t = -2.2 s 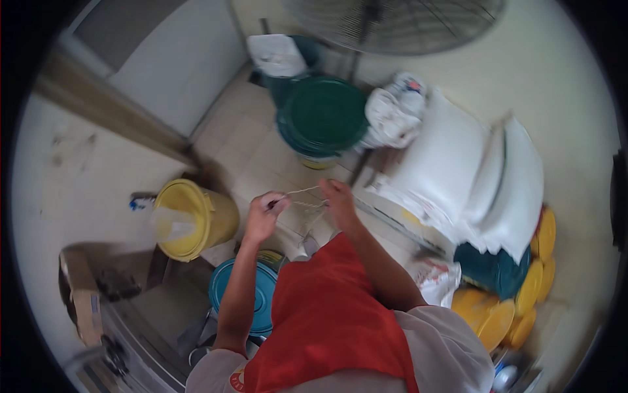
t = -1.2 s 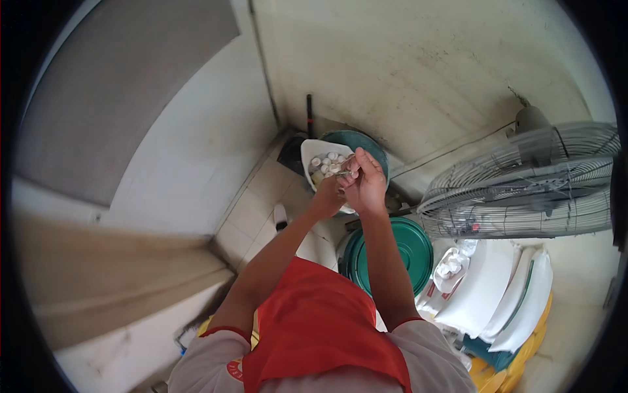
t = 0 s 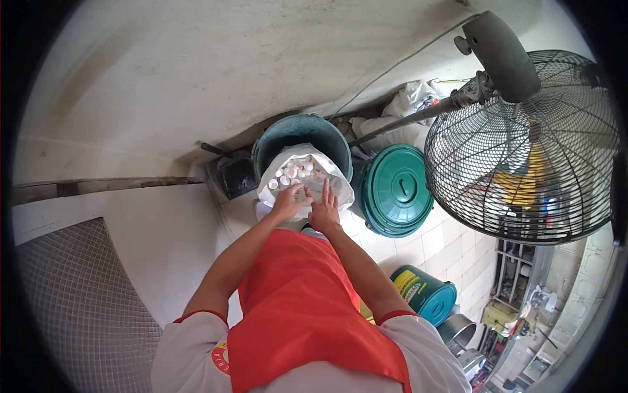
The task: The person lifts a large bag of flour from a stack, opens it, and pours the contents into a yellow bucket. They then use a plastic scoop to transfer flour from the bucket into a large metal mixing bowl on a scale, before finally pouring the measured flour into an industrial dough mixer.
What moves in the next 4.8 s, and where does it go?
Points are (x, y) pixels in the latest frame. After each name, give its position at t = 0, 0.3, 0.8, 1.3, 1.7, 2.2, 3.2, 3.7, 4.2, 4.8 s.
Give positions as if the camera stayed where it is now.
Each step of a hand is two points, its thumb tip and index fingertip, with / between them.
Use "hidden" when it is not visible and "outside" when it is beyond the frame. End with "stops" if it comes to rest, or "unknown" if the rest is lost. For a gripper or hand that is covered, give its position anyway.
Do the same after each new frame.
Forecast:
left hand: (310, 202)/(300, 186) (317, 201)/(314, 195) (315, 195)/(315, 175) (336, 214)/(337, 206) (402, 241)/(401, 236) (460, 235)/(459, 231) (503, 210)/(505, 205) (502, 197)/(503, 192) (498, 198)/(497, 195) (496, 198)/(495, 196)
right hand: (314, 211)/(307, 187) (322, 214)/(308, 198) (335, 219)/(335, 198) (429, 274)/(416, 270) (433, 311)/(429, 306) (436, 321)/(435, 319) (507, 220)/(509, 214) (500, 205)/(499, 202) (498, 202)/(499, 196) (493, 201)/(492, 200)

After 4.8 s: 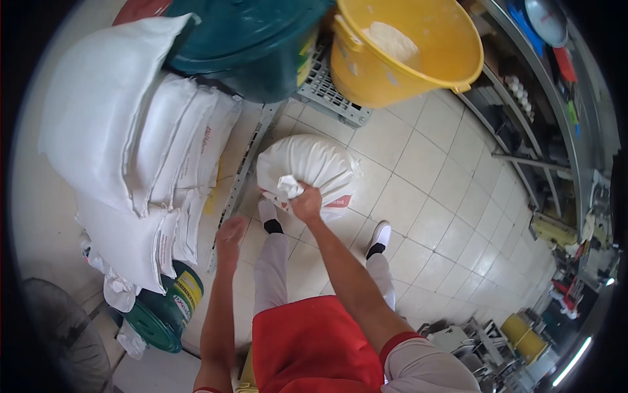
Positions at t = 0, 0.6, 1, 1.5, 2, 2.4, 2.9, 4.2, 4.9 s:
white flour sack with red print: (308, 175) (312, 224) (323, 230) (380, 229) (322, 34) (313, 56) (301, 66) (320, 35) (374, 22)
left hand: (245, 227)/(244, 219) (302, 164)/(290, 165) (306, 177)/(306, 186) (267, 170)/(293, 168) outside outside outside outside outside
right hand: (291, 196)/(295, 188) (339, 271)/(340, 270) (367, 260)/(368, 258) (498, 266)/(501, 252) (455, 6)/(456, 6) (420, 35)/(405, 43) (402, 55)/(383, 60) (230, 37)/(235, 41) outside

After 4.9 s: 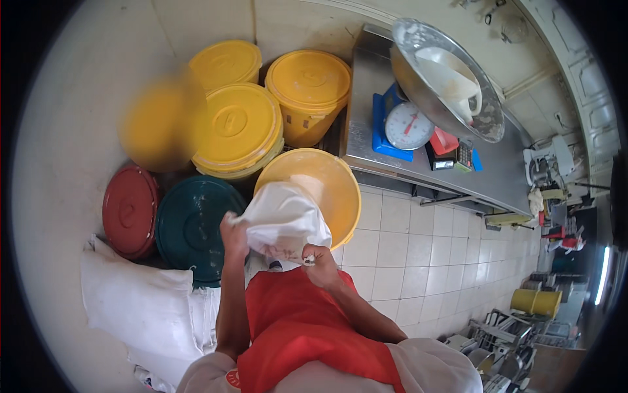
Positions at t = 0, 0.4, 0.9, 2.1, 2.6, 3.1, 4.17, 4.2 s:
white flour sack with red print: (283, 224) (334, 231) (383, 204) (351, 287) (395, 256) (395, 249) (376, 250) (371, 251)
left hand: (247, 221)/(242, 217) (260, 267)/(243, 265) (221, 319)/(196, 330) (295, 292)/(281, 280) (353, 253)/(363, 238) (376, 234)/(369, 223) (409, 203)/(410, 184) (406, 207)/(408, 187)
right hand: (306, 260)/(308, 260) (364, 243)/(371, 238) (443, 153)/(455, 147) (488, 183)/(480, 166) (461, 232)/(467, 216) (430, 233)/(439, 197) (494, 195)/(485, 161) (496, 190)/(485, 158)

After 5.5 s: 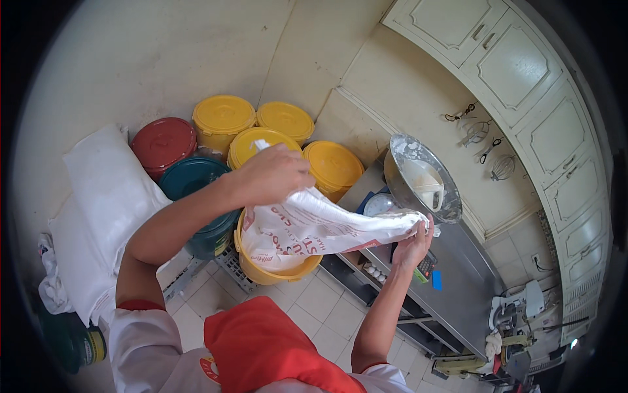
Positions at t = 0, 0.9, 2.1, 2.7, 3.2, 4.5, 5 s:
white flour sack with red print: (314, 226) (309, 213) (327, 205) (324, 206) (308, 179) (336, 193) (350, 195)
left hand: (300, 192)/(304, 187) (349, 186)/(352, 172) (366, 156)/(369, 155) (318, 117)/(306, 94) (277, 136)/(268, 127) (268, 225)/(263, 246) (270, 227)/(268, 248)
right hand: (424, 223)/(425, 215) (430, 213)/(425, 207) (423, 254)/(427, 247) (404, 188)/(405, 183) (362, 154)/(369, 156) (410, 125)/(419, 126) (431, 122)/(441, 128)

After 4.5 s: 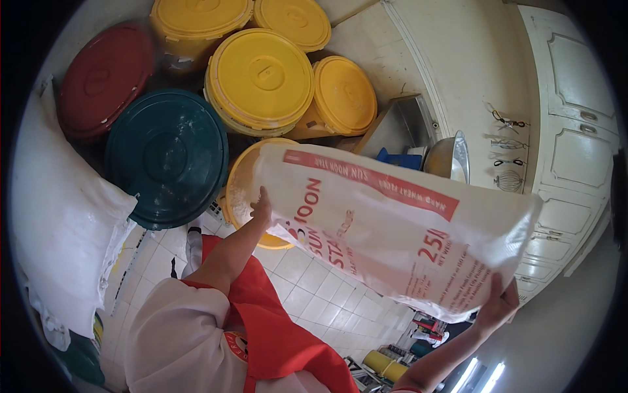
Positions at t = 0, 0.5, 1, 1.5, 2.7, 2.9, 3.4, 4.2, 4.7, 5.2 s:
white flour sack with red print: (388, 228) (403, 240) (407, 253) (405, 260) (403, 271) (410, 290) (371, 294) (200, 350) (98, 370) (70, 335)
left hand: (266, 187)/(255, 204) (269, 189)/(261, 205) (269, 190)/(267, 206) (268, 191)/(276, 203) (270, 224)/(274, 243) (294, 226)/(320, 235) (367, 244)/(385, 241) (211, 358)/(202, 346) (105, 379)/(98, 379) (73, 355)/(74, 348)
right hand: (507, 279)/(511, 272) (518, 291)/(518, 288) (523, 306)/(523, 298) (515, 320)/(517, 308) (508, 333)/(513, 327) (493, 361)/(499, 351) (410, 339)/(413, 333) (178, 350)/(175, 326) (100, 360)/(91, 350) (76, 330)/(75, 328)

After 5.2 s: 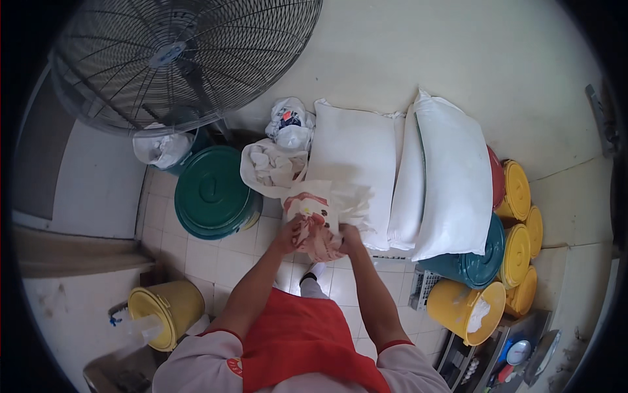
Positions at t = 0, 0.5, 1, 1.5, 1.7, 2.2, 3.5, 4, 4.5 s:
white flour sack with red print: (324, 216) (311, 182) (268, 178) (259, 159) (264, 165) (273, 184) hidden hidden hidden
left hand: (295, 218)/(306, 222) (285, 207)/(287, 205) (257, 145)/(256, 146) (254, 156)/(255, 154) (258, 155)/(259, 155) (256, 153)/(254, 154) (424, 298)/(425, 290) (464, 283)/(462, 280) (490, 297)/(488, 293)
right hand: (332, 226)/(325, 223) (301, 192)/(300, 193) (276, 193)/(279, 189) (267, 170)/(276, 158) (267, 176)/(261, 162) (258, 159)/(265, 155) outside outside (551, 364)/(547, 368)

